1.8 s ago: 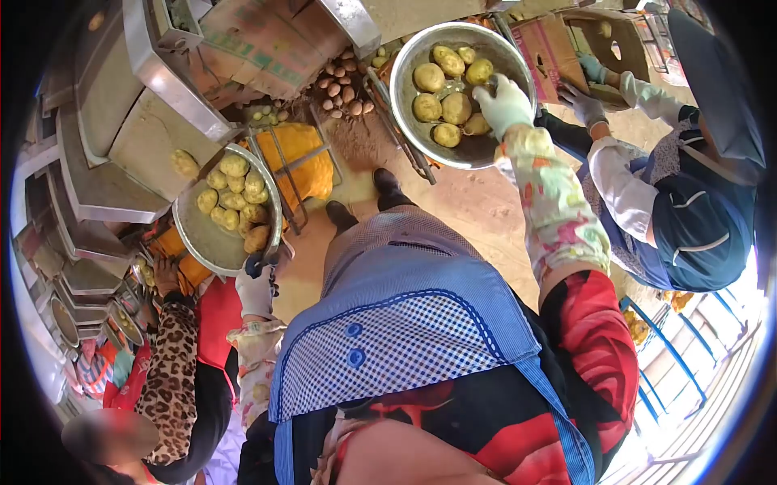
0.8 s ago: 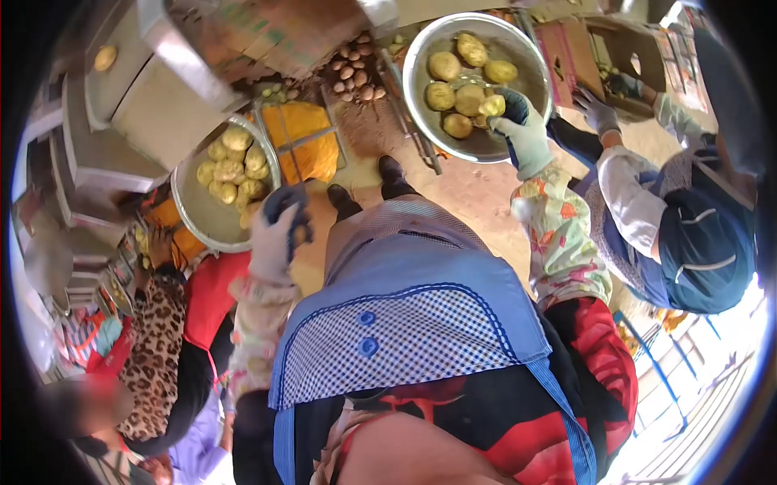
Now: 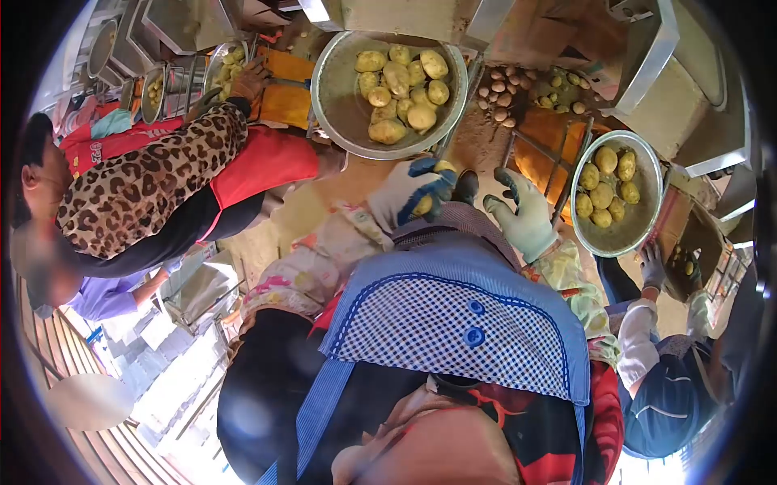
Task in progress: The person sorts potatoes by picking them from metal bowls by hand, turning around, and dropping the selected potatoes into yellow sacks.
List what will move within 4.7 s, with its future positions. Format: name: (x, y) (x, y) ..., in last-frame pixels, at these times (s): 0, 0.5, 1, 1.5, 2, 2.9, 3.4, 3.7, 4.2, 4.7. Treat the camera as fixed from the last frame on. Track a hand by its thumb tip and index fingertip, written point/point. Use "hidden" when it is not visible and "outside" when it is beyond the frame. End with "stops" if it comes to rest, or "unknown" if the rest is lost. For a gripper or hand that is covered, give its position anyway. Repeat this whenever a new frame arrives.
small yellow potato: (424, 202) (389, 166) (330, 247) (253, 351) (236, 362) hidden hidden hidden hidden hidden
left hand: (445, 178)/(451, 175) (396, 182)/(390, 165) (331, 249)/(339, 248) (238, 352)/(244, 349) (232, 370)/(244, 359) (373, 174)/(360, 139) (381, 159)/(367, 140) stops
right hand: (493, 203)/(501, 174) (495, 198)/(497, 181) (459, 232)/(460, 220) (390, 262)/(390, 251) (390, 275)/(393, 263) (581, 238)/(595, 229) (596, 219)/(595, 212) (617, 232)/(616, 230) (597, 204)/(594, 209) (588, 288)/(601, 284)

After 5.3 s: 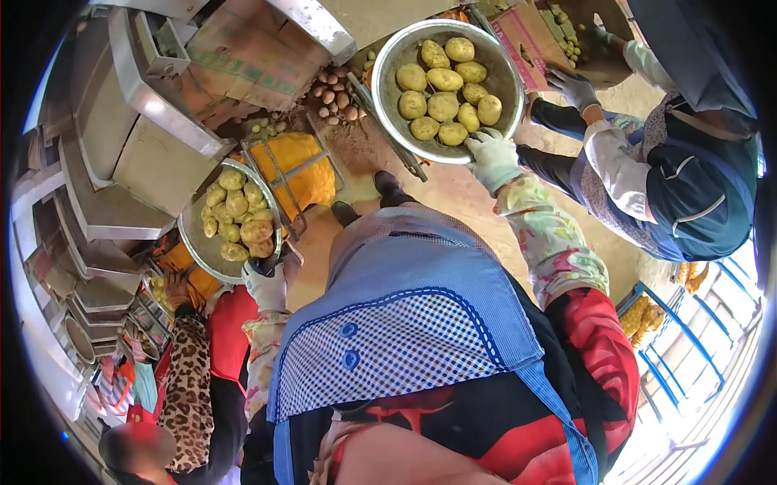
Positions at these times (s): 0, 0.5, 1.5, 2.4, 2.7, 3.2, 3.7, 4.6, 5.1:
metal bowl with bright rim: (448, 91) (471, 117) (516, 139) (441, 87) (450, 88) stops
wide gray metal bowl: (229, 221) (229, 221) (229, 221) (229, 221) (229, 221) (229, 221) (229, 221) (237, 237) (223, 291)
left hand: (277, 263)/(251, 258) (277, 263)/(248, 257) (274, 264)/(247, 258) (277, 267)/(253, 260) (269, 263)/(236, 259) (234, 254)/(219, 249) (231, 277)/(216, 272) (261, 289)/(254, 281) (217, 313)/(207, 307)
right hand: (468, 161)/(471, 147) (502, 175)/(511, 164) (542, 171)/(562, 148) (433, 165)/(434, 133) (331, 222)/(321, 194) (258, 243)/(240, 235) (285, 252)/(277, 239) (290, 250)/(282, 244) (262, 284)/(262, 268)

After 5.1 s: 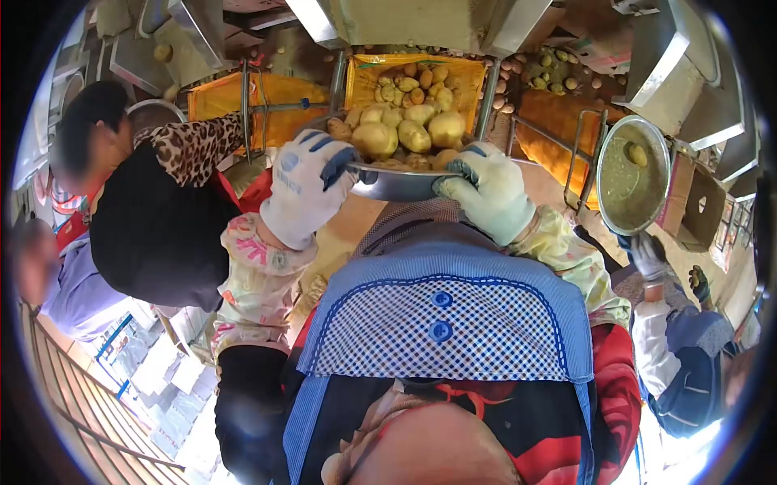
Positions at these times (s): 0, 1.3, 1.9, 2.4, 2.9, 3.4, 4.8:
wide gray metal bowl: (395, 155) (416, 115) (410, 114) (401, 110) stops
left hand: (351, 170)/(349, 154) (376, 191)/(373, 170) (377, 178)/(382, 159) (371, 172)/(374, 154) (359, 173)/(367, 153) (358, 168)/(363, 147) (356, 176)/(357, 148)
right hand: (445, 187)/(455, 173) (457, 185)/(459, 169) (488, 189)/(492, 165) (530, 218)/(534, 205) (569, 238)/(573, 227) (590, 240)/(593, 238) (734, 213)/(728, 219)

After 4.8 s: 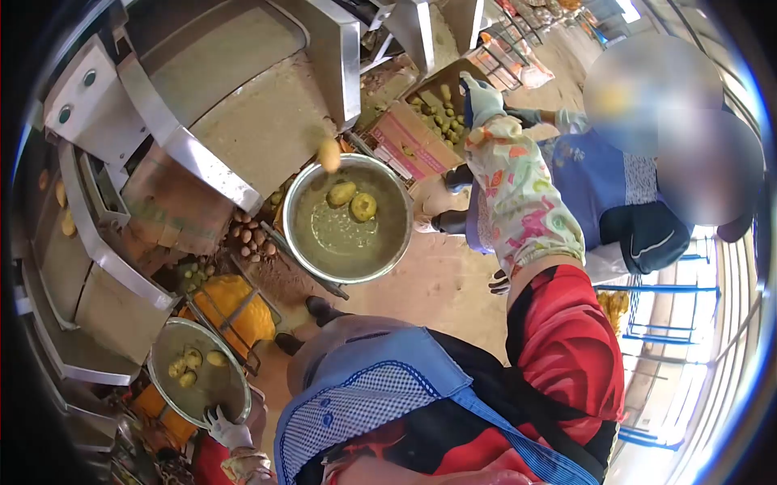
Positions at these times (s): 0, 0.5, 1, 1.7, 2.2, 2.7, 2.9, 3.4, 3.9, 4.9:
oval tan potato: hidden hidden hidden (209, 377) (209, 377) (209, 377) (209, 377) (210, 392) (234, 413) hidden
left hand: (235, 420)/(217, 406) (234, 420)/(218, 406) (234, 418)/(216, 403) (238, 408)/(224, 398) (226, 418)/(209, 405) (198, 383)/(182, 367) (199, 376)/(183, 363) (208, 399)/(198, 385) (229, 430)/(220, 408) outside
right hand: (456, 77)/(461, 87) (411, 297)/(415, 291) (421, 282)/(429, 271) (384, 296)/(390, 288) (382, 309)/(388, 301) (394, 321)/(401, 315) (403, 319)/(409, 312) (350, 325)/(351, 310) (338, 333)/(335, 315) (337, 414)/(330, 400)

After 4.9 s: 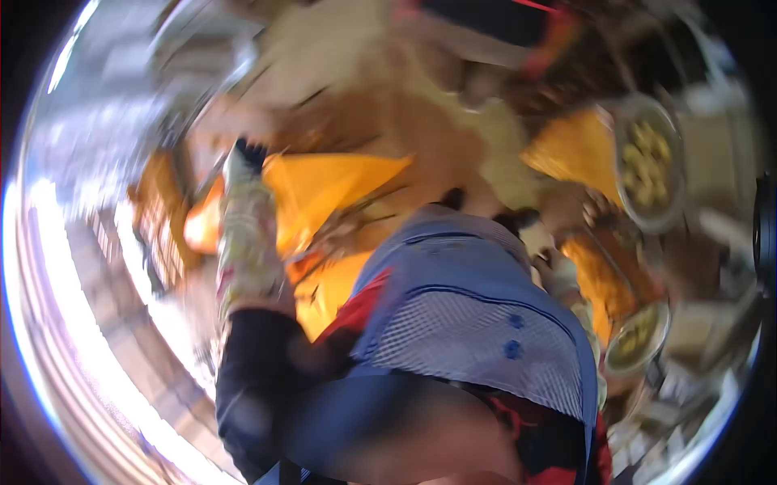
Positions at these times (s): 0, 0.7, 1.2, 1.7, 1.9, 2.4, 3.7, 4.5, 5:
oval yellow potato: hidden (654, 151) (661, 152) (668, 153) (643, 158) hidden (652, 198) (639, 246) (651, 285)
left hand: (241, 137)/(246, 133) (645, 182)/(646, 162) (647, 168)/(650, 153) (674, 145)/(668, 149) (658, 154)/(652, 160) (619, 182)/(624, 163) (670, 199)/(657, 198) (654, 245)/(644, 244) (666, 281)/(649, 284)
right hand: (537, 257)/(544, 252) (564, 316)/(563, 315) (576, 322)/(573, 321) (578, 309)/(574, 308) (583, 301)/(579, 300) (580, 310)/(574, 309) (613, 351)/(611, 354) (639, 322)/(642, 323) (651, 317)/(651, 315)

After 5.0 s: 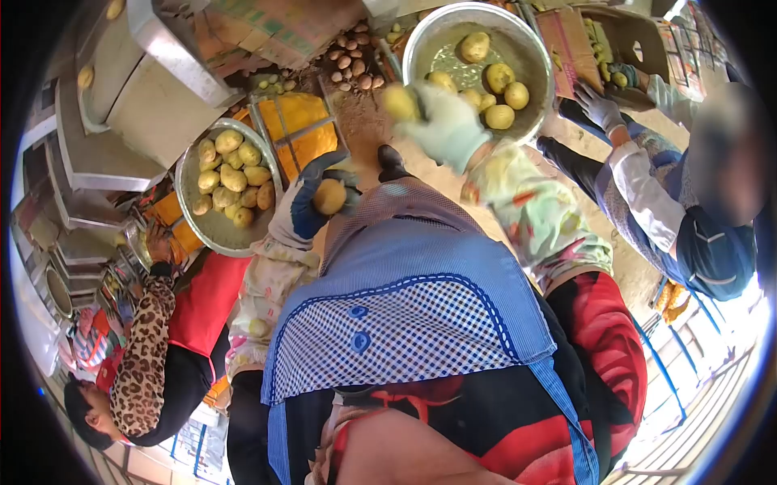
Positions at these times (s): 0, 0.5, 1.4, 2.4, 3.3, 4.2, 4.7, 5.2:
metal bowl with bright rim: (477, 75) (477, 75) (477, 75) (477, 75) (477, 75) (482, 84) (514, 118) (552, 145)
oval yellow potato: (329, 196) (348, 196) (383, 197) (356, 202) (414, 220) (383, 211) (362, 215) (349, 219)
long yellow potato: (399, 103) (363, 180) (363, 185) (330, 193) (399, 202) (365, 195) (341, 201) (330, 204)
plump yellow potato: (499, 116) (499, 116) (499, 116) (375, 176) (445, 209) (413, 196) (388, 199) (375, 202)
small oblong potato: hidden (487, 104) (400, 169) hidden (440, 182) (402, 167) (377, 171) (365, 174)
left hand: (312, 170)/(344, 161) (332, 147)/(378, 167) (347, 138)/(398, 153) (319, 154)/(368, 157) (426, 164)/(452, 190) (377, 159)/(410, 170) (346, 164)/(382, 172) (342, 163)/(380, 168)
right hand: (400, 125)/(412, 98) (480, 164)/(497, 138) (401, 187)/(403, 146) (478, 117)/(480, 95) (627, 52)/(621, 43) (473, 161)/(482, 147) (529, 145)/(544, 137) (565, 186)/(582, 173)

